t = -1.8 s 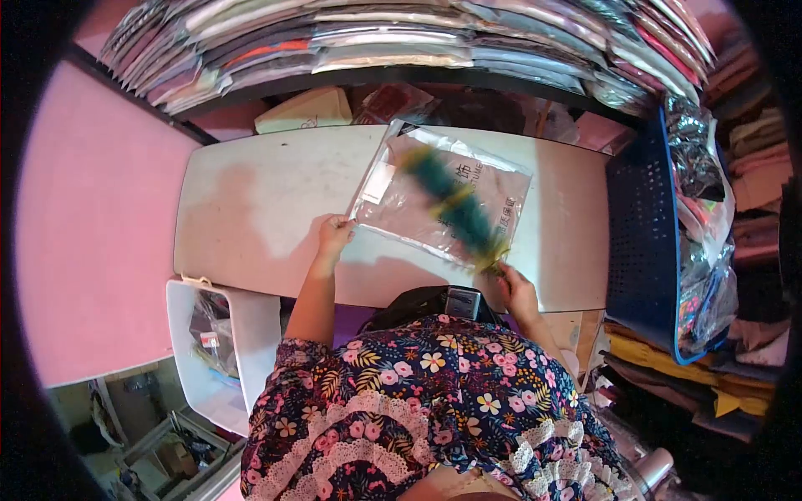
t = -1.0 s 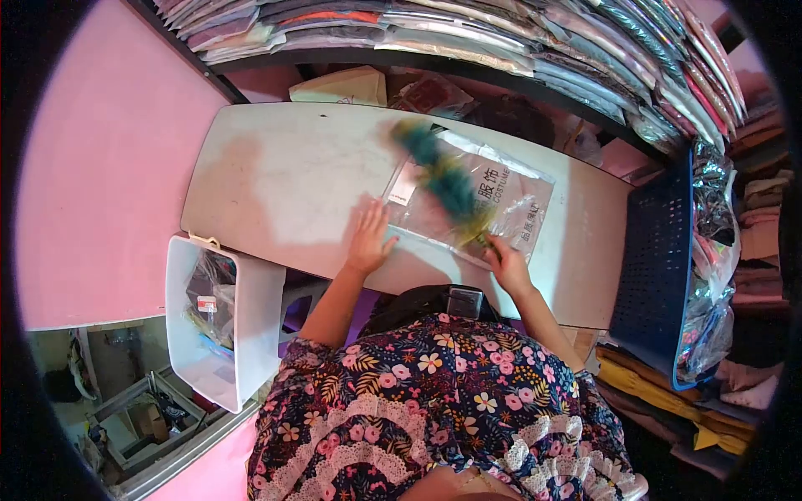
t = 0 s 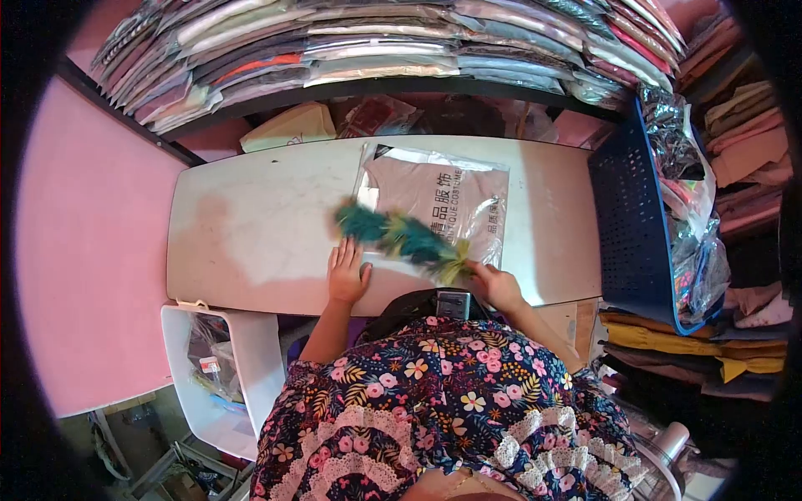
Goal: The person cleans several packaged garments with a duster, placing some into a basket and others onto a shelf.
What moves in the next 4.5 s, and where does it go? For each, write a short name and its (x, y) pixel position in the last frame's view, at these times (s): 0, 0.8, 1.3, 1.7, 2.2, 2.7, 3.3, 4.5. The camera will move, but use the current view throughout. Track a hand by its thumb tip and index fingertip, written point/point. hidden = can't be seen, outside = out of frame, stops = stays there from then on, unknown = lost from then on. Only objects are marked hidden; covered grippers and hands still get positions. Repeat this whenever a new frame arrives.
green and yellow feather duster: (409, 239) (491, 215) (439, 260) (418, 266) (440, 220) (396, 220) (457, 223) (574, 197)
beige garment in printed plastic bag: (432, 207) (432, 207) (432, 207) (432, 207) (432, 207) (432, 207) (432, 207) (405, 208)
left hand: (367, 264)/(359, 238) (367, 263)/(359, 237) (363, 262)/(356, 235) (361, 261)/(336, 231) (364, 264)/(335, 231) (369, 265)/(356, 235) (370, 262)/(367, 241) (340, 239)/(346, 235)
right hand: (475, 279)/(468, 264) (513, 279)/(513, 266) (498, 301)/(493, 288) (485, 300)/(480, 286) (491, 272)/(488, 258) (460, 249)/(455, 233) (490, 267)/(485, 252) (551, 264)/(555, 254)

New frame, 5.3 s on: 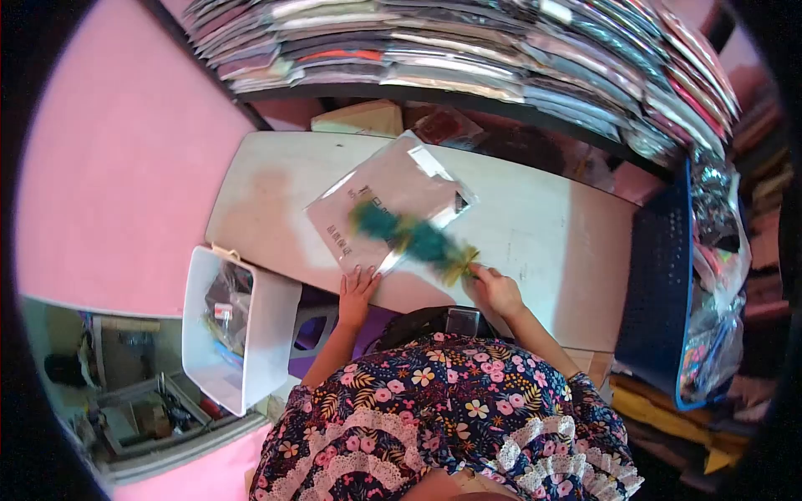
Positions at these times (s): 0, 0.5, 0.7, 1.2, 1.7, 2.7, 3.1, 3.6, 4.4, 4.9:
green and yellow feather duster: (416, 238) (424, 201) (380, 246) (458, 197) (556, 250) stops
beige garment in printed plastic bag: (391, 207) (391, 207) (391, 207) (391, 207) (439, 221) (290, 78) (188, 8) outside outside outside
left hand: (366, 293)/(376, 275) (321, 304)/(320, 286) (329, 280)/(330, 262) (357, 263)/(364, 247) (372, 253)/(363, 240) (255, 203)/(294, 139) (164, 172)/(200, 98) outside (231, 87)/(218, 71) (332, 287)/(329, 267)
right hand: (478, 282)/(473, 266) (460, 257)/(457, 241) (446, 268)/(438, 253) (485, 258)/(488, 242) (500, 291)/(512, 295) (475, 159)/(446, 131) (402, 55)/(355, 33) outside (335, 38)/(320, 25) (503, 295)/(509, 277)

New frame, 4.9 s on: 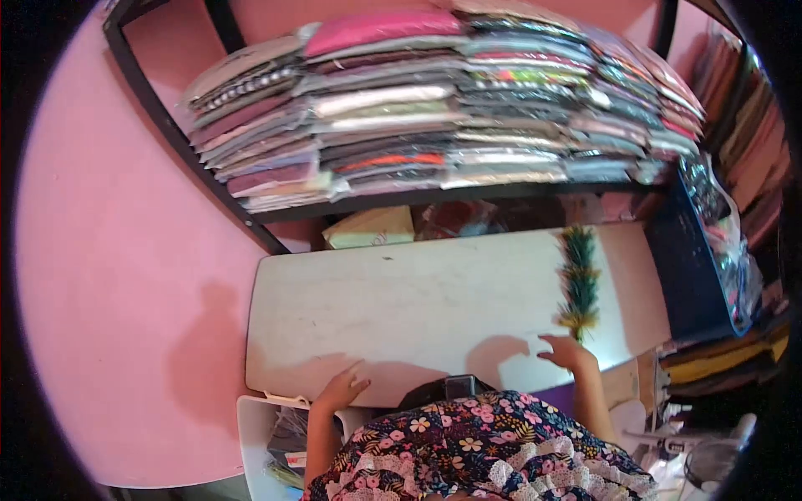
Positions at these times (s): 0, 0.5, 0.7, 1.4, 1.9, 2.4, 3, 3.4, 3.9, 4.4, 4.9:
black patterned garment in clear plastic bag: hidden hidden hidden hidden hidden hidden hidden (707, 244) (706, 239) (751, 236) (713, 216)
left hand: (369, 383)/(362, 361) (425, 385)/(413, 362) (468, 369)/(450, 348) (528, 321)/(505, 303) (518, 323)/(502, 301) unknown
right hand: (536, 358)/(540, 336) (576, 341)/(572, 318) (648, 322)/(647, 300) (719, 277)/(718, 274) (711, 252)/(707, 251) (700, 250)/(701, 237) (695, 241)/(694, 237) (721, 243)/(719, 234) (717, 236)/(715, 232) (765, 223)/(764, 215) (742, 198)/(735, 183)

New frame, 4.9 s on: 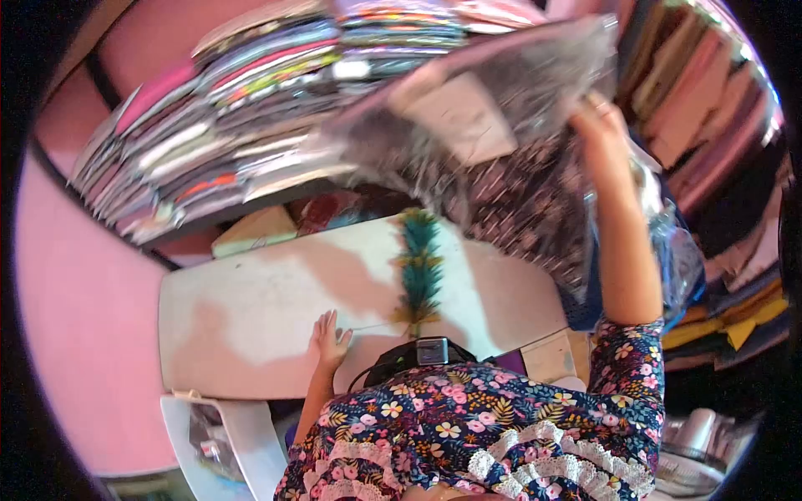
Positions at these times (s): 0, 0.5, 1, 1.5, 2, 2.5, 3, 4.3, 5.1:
green and yellow feather duster: (419, 276) (419, 276) (447, 249) (341, 258) (324, 301) (338, 287) (379, 299) (365, 271) (382, 247)
black patterned garment in clear plastic bag: (489, 150) (312, 286) (324, 273) (342, 276) (362, 268) (362, 268) (362, 268) (368, 274) (357, 280)
left hand: (351, 333)/(335, 313) (277, 365)/(273, 354) (339, 337)/(340, 319) (280, 291)/(279, 284) (292, 324)/(275, 310) (322, 326)/(311, 304) (304, 314)/(299, 305) (325, 332)/(324, 328) (325, 351)/(323, 344)
right hand: (561, 103)/(545, 88) (398, 261)/(405, 250) (445, 314)/(456, 290) (391, 322)/(389, 302) (385, 334)/(377, 319) (403, 314)/(397, 301) (448, 324)/(443, 310) (417, 309)/(412, 294) (431, 287)/(427, 274)

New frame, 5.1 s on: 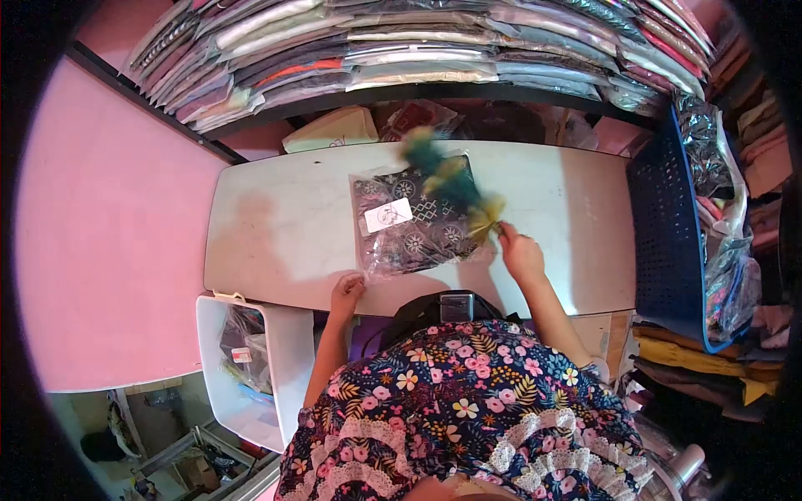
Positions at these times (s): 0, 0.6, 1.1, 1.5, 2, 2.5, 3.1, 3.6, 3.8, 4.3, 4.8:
green and yellow feather duster: (455, 188) (535, 211) (590, 229) (583, 212) (492, 206) (412, 251) (410, 251) (442, 221) (463, 196) (450, 205) (438, 236)
black patterned garment in clear plastic bag: (415, 217) (405, 214) (455, 159) (436, 207) (438, 218) (436, 225) stops
left hand: (361, 284)/(361, 276) (357, 203)/(358, 204) (403, 160)/(401, 150) (355, 212)/(358, 200) (371, 251)/(372, 249) (343, 263)/(341, 252) (340, 271)/(326, 256) stops
right hand: (497, 244)/(497, 229) (561, 278)/(566, 265) (584, 306)/(589, 297) (576, 296)/(587, 284) (514, 276)/(519, 260) (479, 293)/(473, 277) (478, 286)/(473, 270) (495, 269)/(494, 252) (504, 249)/(506, 233) (494, 264)/(495, 246) (503, 288)/(503, 271)

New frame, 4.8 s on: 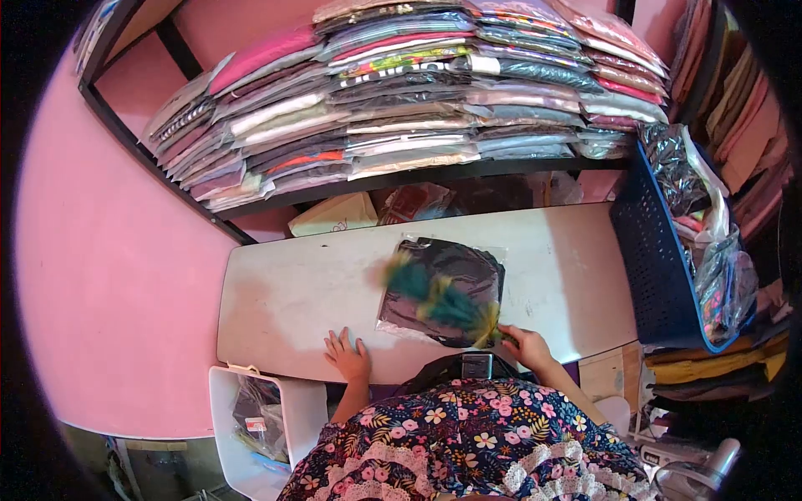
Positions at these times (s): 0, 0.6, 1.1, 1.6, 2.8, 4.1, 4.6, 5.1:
green and yellow feather duster: (442, 301) (489, 287) (492, 286) (451, 304) (486, 264) (489, 271) (434, 322) (451, 278)
black patterned garment in clear plastic bag: (442, 288) (442, 288) (442, 288) (442, 288) (442, 288) (472, 269) (464, 272) (464, 272)
left hand: (359, 341)/(345, 329) (353, 341)/(340, 328) (351, 345)/(338, 333) (356, 353)/(341, 339) (396, 330)/(402, 305) (421, 324)/(415, 314) (384, 325)/(380, 317) (426, 342)/(428, 318)
right hand: (507, 340)/(506, 325) (522, 349)/(525, 332) (521, 347)/(524, 331) (511, 346)/(512, 329) (507, 331)/(515, 317) (526, 333)/(529, 316) (500, 348)/(493, 334) (506, 317)/(505, 301)

